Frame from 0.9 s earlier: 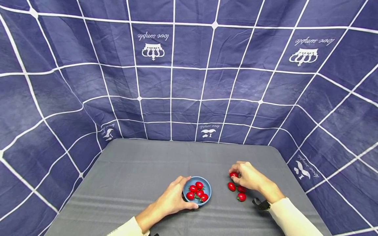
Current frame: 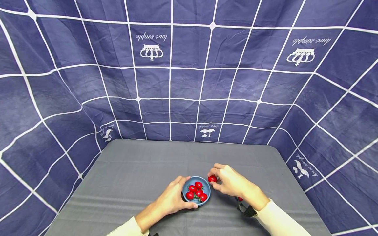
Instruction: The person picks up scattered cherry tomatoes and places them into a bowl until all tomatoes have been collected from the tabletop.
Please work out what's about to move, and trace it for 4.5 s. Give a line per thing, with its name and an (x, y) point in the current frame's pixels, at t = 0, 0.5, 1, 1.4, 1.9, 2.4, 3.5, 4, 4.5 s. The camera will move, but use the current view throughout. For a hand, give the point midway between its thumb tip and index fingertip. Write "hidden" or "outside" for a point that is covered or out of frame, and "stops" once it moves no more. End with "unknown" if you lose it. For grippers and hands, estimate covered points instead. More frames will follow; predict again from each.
red cherry tomato: (213, 179) (207, 182) (203, 187) (196, 189) stops
right hand: (209, 184) (203, 187) (202, 186) (201, 184) (205, 184) (212, 184) (233, 189) (238, 197) (239, 202)

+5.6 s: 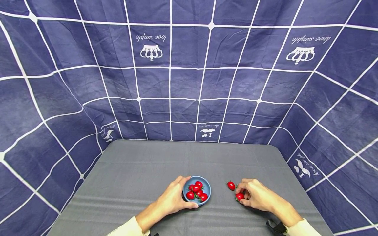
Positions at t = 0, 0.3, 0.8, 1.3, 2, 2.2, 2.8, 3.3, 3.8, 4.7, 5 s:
red cherry tomato: (240, 196) (238, 194) (228, 190) (211, 189) (199, 192) stops
right hand: (237, 202) (236, 200) (226, 197) (209, 195) (197, 197) (202, 195) (221, 189) (230, 188) (235, 190) (238, 191) (238, 192)

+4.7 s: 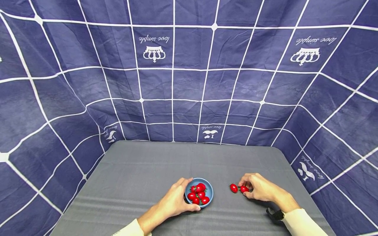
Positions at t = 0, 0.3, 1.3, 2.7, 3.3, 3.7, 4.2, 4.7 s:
red cherry tomato: (244, 189) (244, 189) (243, 187) (218, 185) (212, 186) (208, 189) (208, 193) (208, 193)
right hand: (241, 194) (241, 194) (240, 191) (216, 190) (208, 192) (206, 191) (209, 190) (221, 191)

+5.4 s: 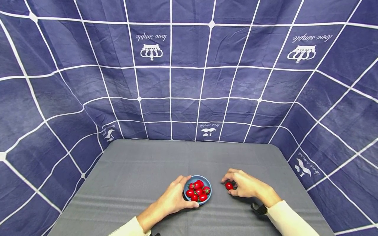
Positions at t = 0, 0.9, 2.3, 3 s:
red cherry tomato: (229, 186) (223, 182) (198, 180) (193, 183)
right hand: (224, 190) (219, 186) (194, 186) (188, 187)

